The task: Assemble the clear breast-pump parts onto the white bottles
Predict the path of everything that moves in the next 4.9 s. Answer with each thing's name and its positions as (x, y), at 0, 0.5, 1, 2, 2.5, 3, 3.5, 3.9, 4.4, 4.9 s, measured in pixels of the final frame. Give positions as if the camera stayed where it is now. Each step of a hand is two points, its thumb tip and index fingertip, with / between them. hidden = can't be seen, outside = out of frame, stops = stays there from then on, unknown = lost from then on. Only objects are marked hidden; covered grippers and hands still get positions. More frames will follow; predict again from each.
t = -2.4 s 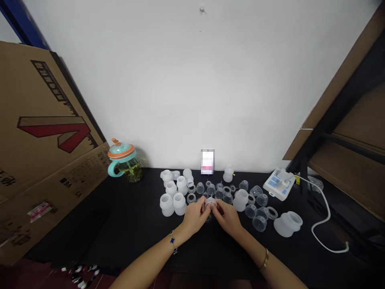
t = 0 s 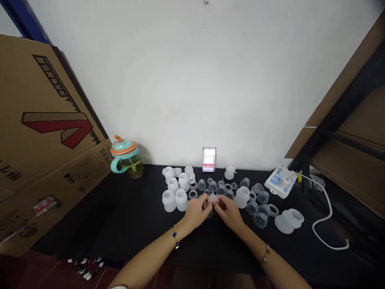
left hand: (211, 202)/(208, 207) (211, 203)/(207, 208) (211, 202)/(206, 209) (211, 202)/(207, 211) (210, 200)/(210, 204) (207, 200)/(211, 194) (211, 206)/(215, 193) (215, 206)/(212, 193) (215, 207)/(214, 193) (213, 206)/(214, 189)
right hand: (214, 202)/(213, 203) (213, 202)/(214, 206) (214, 202)/(215, 207) (215, 202)/(211, 199) (216, 201)/(214, 193) (214, 202)/(212, 198) (217, 200)/(214, 199) (217, 203)/(216, 196) (217, 203)/(215, 202) (216, 204)/(213, 197)

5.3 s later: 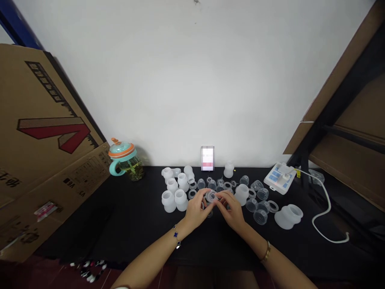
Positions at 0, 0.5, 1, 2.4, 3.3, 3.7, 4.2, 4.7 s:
left hand: (213, 202)/(211, 191) (212, 203)/(215, 197) (211, 199)/(213, 195) (210, 197)/(214, 196) (218, 208)/(217, 205) (220, 215)/(223, 202) (219, 213)/(222, 201) (219, 212)/(221, 201)
right hand: (216, 200)/(214, 196) (216, 199)/(213, 199) (216, 199)/(212, 197) (214, 199)/(213, 197) (221, 194)/(220, 193) (219, 197)/(216, 193) (224, 194)/(219, 189) (225, 197)/(223, 187)

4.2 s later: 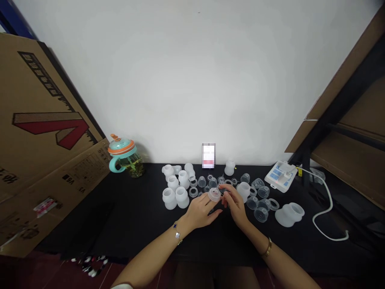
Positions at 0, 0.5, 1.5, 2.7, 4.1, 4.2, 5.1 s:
frosted white bottle: (243, 193) (243, 193) (243, 193) (243, 193) (238, 187) (239, 186) (229, 191)
left hand: (220, 210)/(223, 199) (220, 210)/(222, 198) (215, 205)/(214, 203) (210, 200)/(211, 198) (210, 201)/(211, 200) (210, 201)/(211, 200) (210, 198)/(210, 196)
right hand: (225, 192)/(220, 187) (226, 195)/(224, 185) (218, 201)/(217, 190) (233, 184)/(233, 177) (234, 188)/(244, 170) (234, 185)/(243, 170) (228, 184)/(226, 178)

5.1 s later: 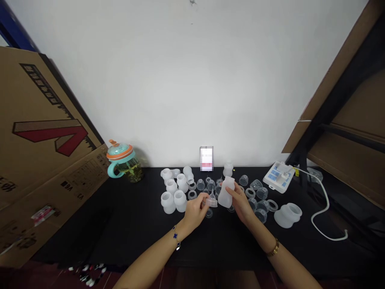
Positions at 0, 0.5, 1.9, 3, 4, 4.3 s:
clear nipple with screw collar: (212, 201) (210, 199) (208, 197) (205, 194) hidden hidden
frosted white bottle: (226, 193) (227, 194) (223, 196) (220, 202) (215, 205) (216, 205)
left hand: (208, 201)/(209, 199) (207, 199)/(208, 196) (207, 197)/(207, 194) (205, 193)/(205, 184) (208, 199)/(210, 186) (212, 202)/(209, 186)
right hand: (226, 186)/(224, 181) (227, 189)/(224, 180) (226, 186)/(215, 188) (217, 201)/(214, 190) (213, 208)/(209, 192) (213, 205)/(211, 190)

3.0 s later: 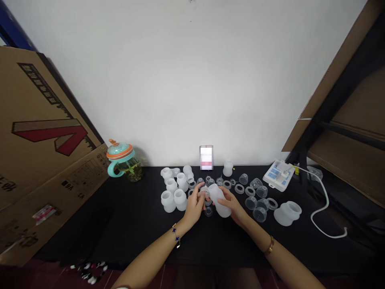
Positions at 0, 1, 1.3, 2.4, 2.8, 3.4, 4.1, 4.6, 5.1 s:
clear nipple with screw collar: (205, 193) hidden hidden (228, 191) (223, 189) stops
frosted white bottle: (220, 201) (215, 204) (215, 204) (212, 202) (208, 203) (209, 206) (212, 204) (210, 200) (209, 199)
left hand: (205, 192)/(204, 183) (207, 198)/(209, 185) (212, 201)/(209, 185) (213, 202)/(207, 190) (210, 195)/(210, 188) (216, 203)/(210, 196) (219, 208)/(214, 194) (217, 208)/(210, 192) (215, 204)/(212, 190)
right hand: (217, 199)/(214, 189) (213, 206)/(209, 191) (213, 204)/(211, 188) (231, 183)/(226, 183) (227, 185)/(223, 180) (225, 188)/(224, 184) (224, 189)/(221, 184) (228, 188)/(226, 183) (225, 190)/(223, 185)

